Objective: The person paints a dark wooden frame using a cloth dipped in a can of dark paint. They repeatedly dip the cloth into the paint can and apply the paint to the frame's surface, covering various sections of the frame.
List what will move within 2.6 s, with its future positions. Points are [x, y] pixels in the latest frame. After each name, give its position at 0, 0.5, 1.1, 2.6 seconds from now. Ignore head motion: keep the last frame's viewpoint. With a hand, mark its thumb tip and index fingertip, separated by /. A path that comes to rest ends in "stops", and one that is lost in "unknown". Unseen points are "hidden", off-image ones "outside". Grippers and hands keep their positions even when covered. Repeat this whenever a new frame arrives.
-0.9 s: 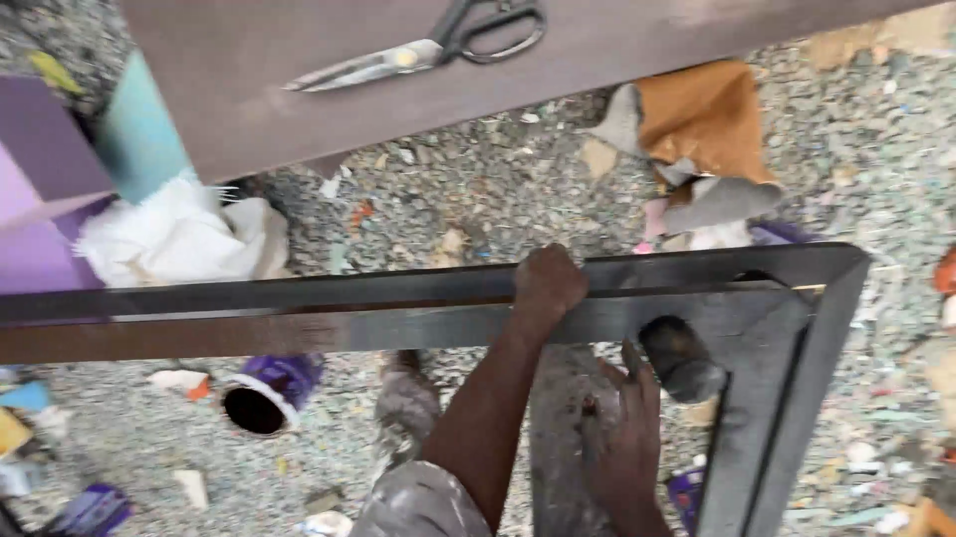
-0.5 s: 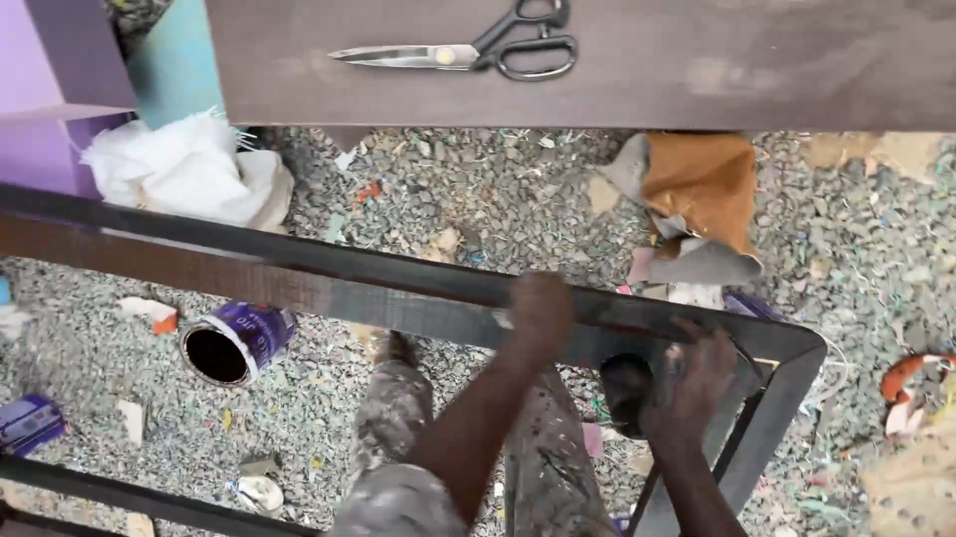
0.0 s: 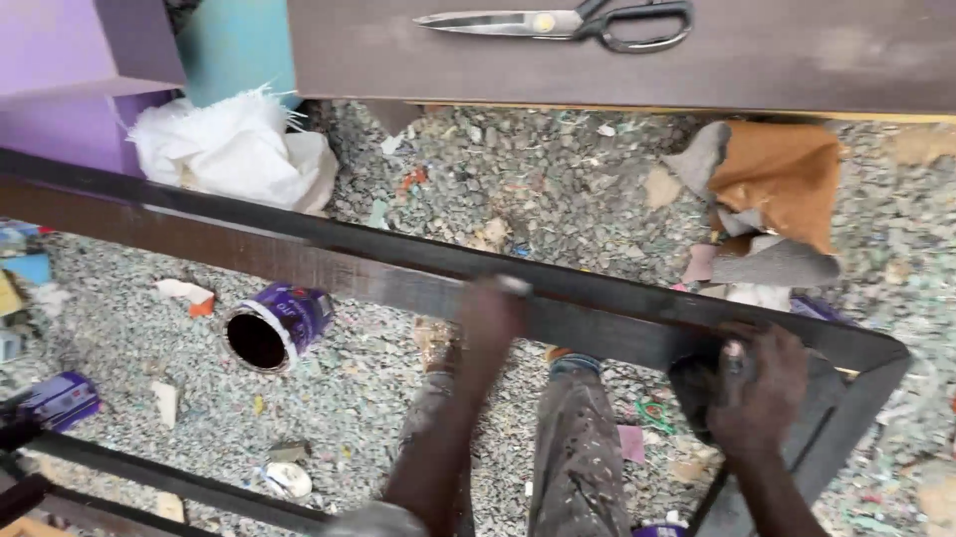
paint-soaked cloth: [505, 286] [322, 269] [427, 306] [382, 278]
left hand: [507, 307]/[508, 297] [319, 279]/[318, 262] [427, 328]/[423, 320] [386, 294]/[379, 264]

